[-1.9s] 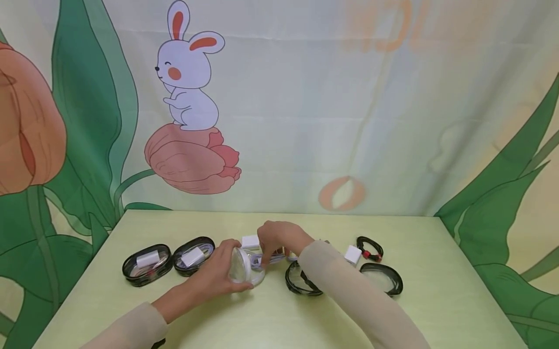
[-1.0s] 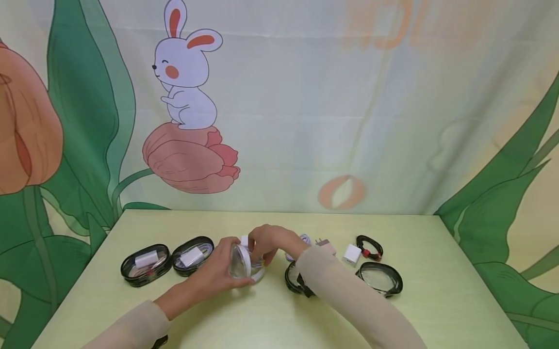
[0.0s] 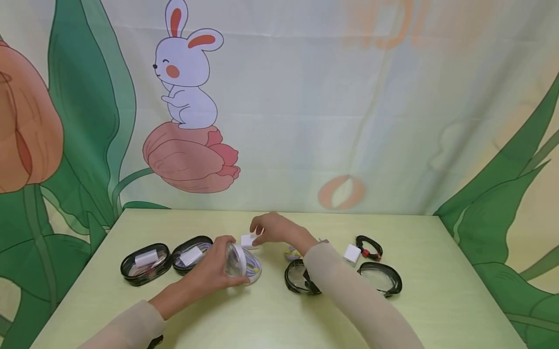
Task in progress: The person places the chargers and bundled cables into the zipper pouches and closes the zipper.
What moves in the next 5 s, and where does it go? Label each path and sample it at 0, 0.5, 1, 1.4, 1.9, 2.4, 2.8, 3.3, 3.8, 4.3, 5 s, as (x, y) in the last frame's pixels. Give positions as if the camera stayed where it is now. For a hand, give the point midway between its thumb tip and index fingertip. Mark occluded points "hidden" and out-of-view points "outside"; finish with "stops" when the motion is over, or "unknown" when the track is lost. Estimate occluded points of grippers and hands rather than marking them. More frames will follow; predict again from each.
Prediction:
white charger: (249, 240) (249, 240) (250, 240) (251, 240) (252, 238) (247, 243) (241, 254) (236, 259) (240, 260) (245, 257) (240, 255)
left hand: (241, 251) (240, 250) (239, 250) (239, 250) (239, 250) (239, 249) (240, 249) (233, 253) (244, 258) (232, 262) (232, 257)
right hand: (249, 233) (250, 233) (248, 234) (249, 234) (250, 233) (246, 238) (240, 248) (243, 251) (249, 240) (253, 233) (250, 242)

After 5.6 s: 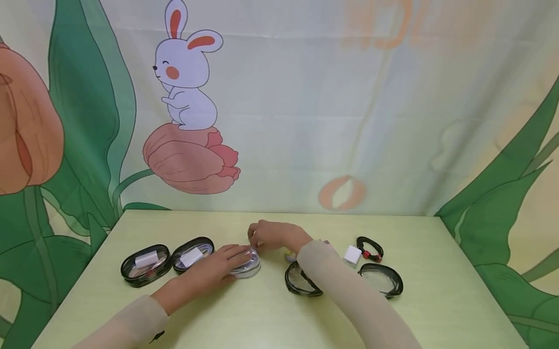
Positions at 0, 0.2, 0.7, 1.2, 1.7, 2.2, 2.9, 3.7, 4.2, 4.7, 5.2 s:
left hand: (242, 255) (242, 256) (242, 255) (243, 251) (245, 260) (247, 257) (247, 255) (246, 250) (242, 250) (239, 244) (239, 245)
right hand: (252, 242) (253, 242) (259, 249) (259, 247) (256, 239) (260, 249) (256, 241) (263, 244) (263, 246) (259, 252) (252, 252)

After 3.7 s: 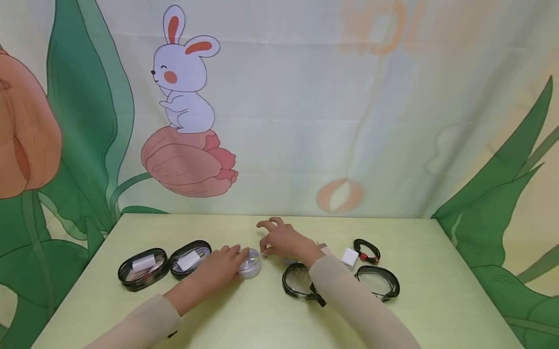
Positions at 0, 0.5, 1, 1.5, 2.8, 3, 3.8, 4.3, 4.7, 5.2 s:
white clear zipper pouch: (247, 263) (247, 263) (247, 257) (245, 258) (235, 256) stops
white charger: hidden (248, 258) hidden hidden (234, 256) stops
black clear zipper pouch: (299, 280) (299, 280) (299, 280) (299, 280) (308, 280) (308, 280) (293, 281) (295, 279) (287, 278) (286, 276)
left hand: (244, 252) (240, 253) (237, 247) (237, 247) (294, 268) (296, 270) (280, 264) (292, 264) (288, 266) (284, 261)
right hand: (261, 246) (260, 249) (257, 254) (250, 255) (304, 240) (307, 242) (306, 241) (292, 238) stops

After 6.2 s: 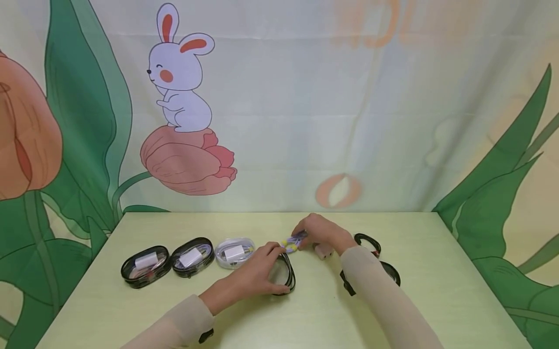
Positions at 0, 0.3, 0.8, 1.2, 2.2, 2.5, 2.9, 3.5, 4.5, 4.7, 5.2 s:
lavender and yellow bundled cable: (294, 242) (294, 238) (295, 236) (295, 240) (291, 259) (287, 265) (286, 265) (290, 270) stops
right hand: (287, 234) (288, 230) (289, 229) (292, 235) (285, 254) (280, 247) (280, 255) (285, 246) (312, 240) stops

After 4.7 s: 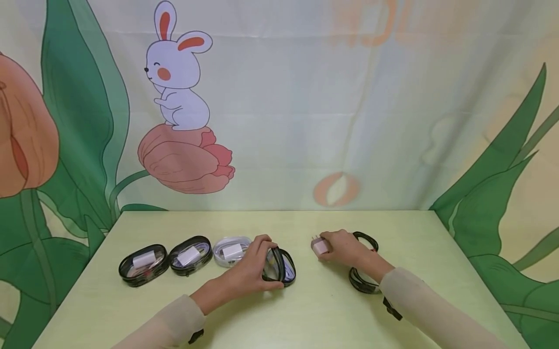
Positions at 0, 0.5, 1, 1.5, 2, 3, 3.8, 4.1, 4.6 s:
pink charger: (320, 246) (318, 243) (313, 240) (306, 243) (297, 246) (278, 262) (283, 262) hidden hidden
right hand: (309, 239) (308, 235) (303, 233) (297, 235) (288, 238) (275, 251) (288, 242) (290, 241) (293, 240)

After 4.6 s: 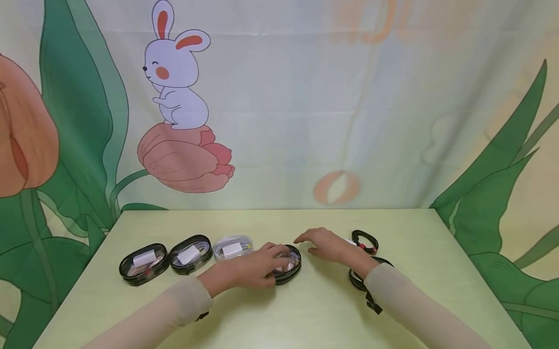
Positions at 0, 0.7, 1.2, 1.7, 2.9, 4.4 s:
right hand: (293, 239) (292, 252) (293, 252) (296, 256) (295, 245) (291, 246)

